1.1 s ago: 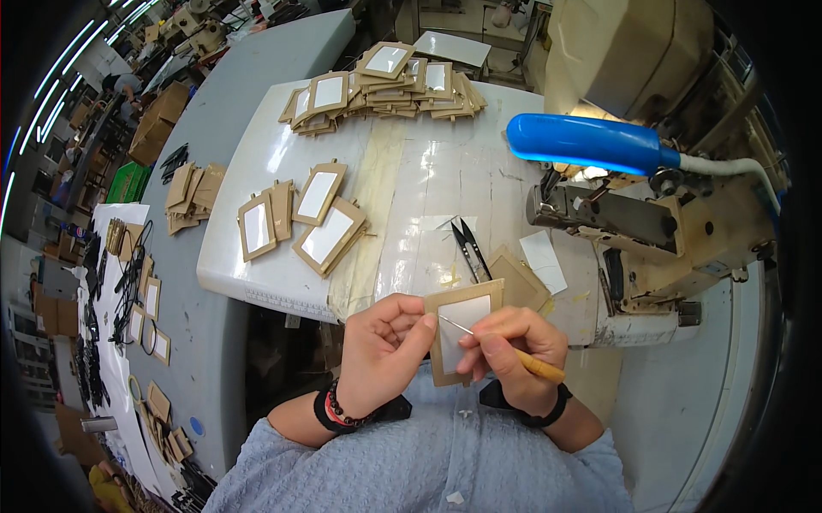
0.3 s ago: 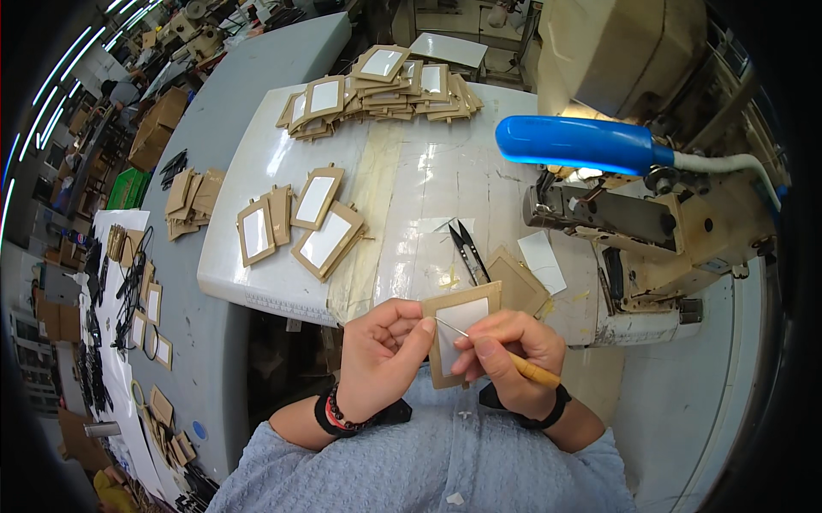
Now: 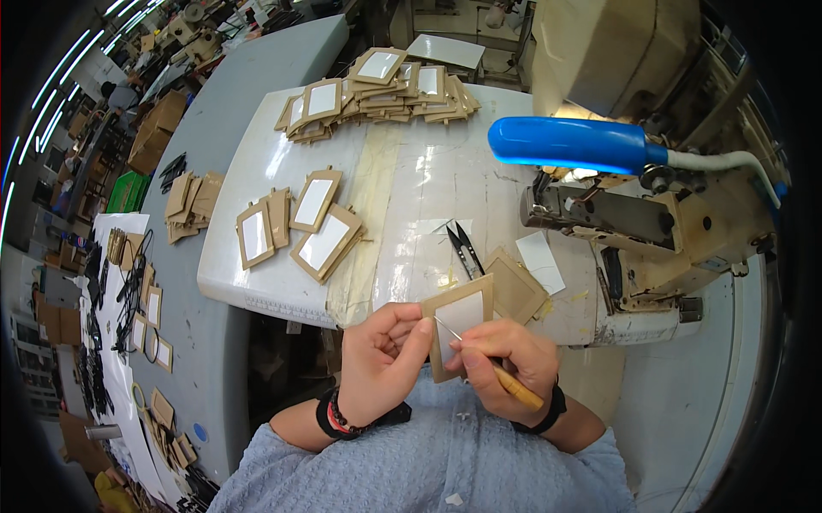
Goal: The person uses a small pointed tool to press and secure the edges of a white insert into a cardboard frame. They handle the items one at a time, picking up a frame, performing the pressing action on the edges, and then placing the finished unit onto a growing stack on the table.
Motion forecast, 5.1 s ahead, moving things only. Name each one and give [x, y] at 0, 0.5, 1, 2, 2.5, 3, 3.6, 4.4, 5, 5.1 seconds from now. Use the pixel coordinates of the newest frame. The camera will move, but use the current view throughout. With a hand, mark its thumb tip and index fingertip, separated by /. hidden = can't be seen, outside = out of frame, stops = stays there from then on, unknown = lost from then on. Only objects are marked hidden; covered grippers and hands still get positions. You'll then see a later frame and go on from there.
tan frame with white insert: [459, 326] [460, 316] [472, 309] [469, 322] [470, 325] [471, 326] [468, 337] [473, 330] [469, 333] [469, 343]
awl with wooden handle: [492, 368] [502, 317] [499, 358] [506, 357] [504, 368] [502, 368] [517, 314] [502, 378] [517, 352] [527, 327]
left hand: [425, 323]/[432, 310] [425, 320]/[431, 312] [430, 321]/[431, 312] [427, 309]/[439, 315] [424, 309]/[440, 317] [425, 312]/[440, 320] [437, 331]/[439, 331] [432, 316]/[443, 323] [435, 328]/[440, 325] [441, 335]/[443, 332]
right hand: [474, 350]/[470, 350] [497, 299]/[483, 315] [483, 349]/[475, 349] [487, 345]/[479, 351] [484, 355]/[476, 359] [481, 356]/[472, 358] [507, 294]/[499, 320] [480, 361]/[474, 361] [496, 331]/[491, 352] [507, 310]/[502, 339]

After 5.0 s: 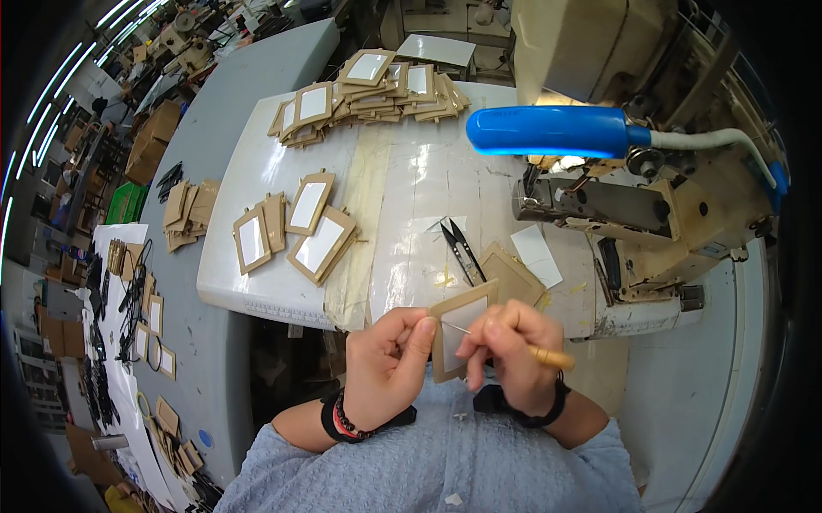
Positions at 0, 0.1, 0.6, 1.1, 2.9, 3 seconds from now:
tan frame with white insert: [464, 328] [463, 339] [474, 326] [474, 342] [476, 354] [475, 354]
awl with wooden handle: [512, 346] [521, 321] [483, 377] [519, 358] [517, 378] [517, 378]
left hand: [430, 325]/[435, 322] [436, 332]/[438, 329] [435, 314]/[448, 319] [433, 316]/[449, 321] [437, 325]/[451, 328] [437, 324]/[452, 328]
right hand: [489, 326]/[486, 347] [500, 304]/[497, 334] [466, 365]/[472, 353] [516, 335]/[502, 352] [503, 358]/[495, 366] [504, 357]/[496, 366]

